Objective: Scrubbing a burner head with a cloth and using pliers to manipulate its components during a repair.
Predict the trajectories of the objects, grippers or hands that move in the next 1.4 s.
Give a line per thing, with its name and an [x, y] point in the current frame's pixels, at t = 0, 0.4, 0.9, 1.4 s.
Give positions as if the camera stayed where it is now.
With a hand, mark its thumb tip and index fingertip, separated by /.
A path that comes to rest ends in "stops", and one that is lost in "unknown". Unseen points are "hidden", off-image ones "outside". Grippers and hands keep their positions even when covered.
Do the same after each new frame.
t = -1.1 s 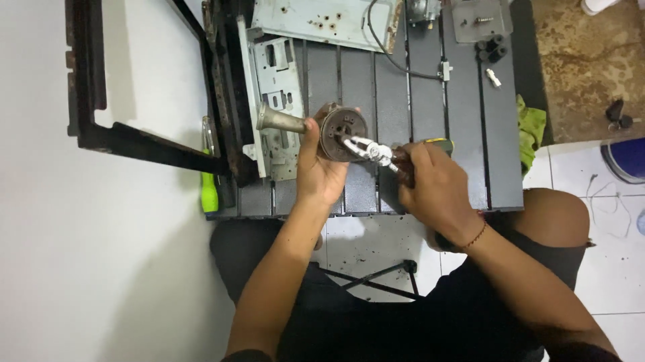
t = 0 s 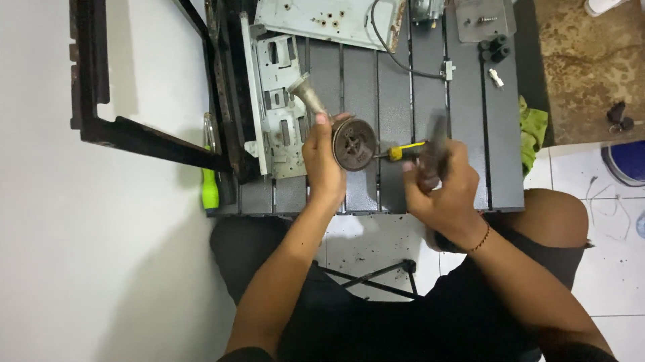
metal pliers with dark handles: [433, 154] [443, 160] [415, 172] [378, 170]
right hand: [413, 163]/[429, 159] [410, 165]/[424, 161] [406, 167]/[414, 160] [398, 172]/[396, 157]

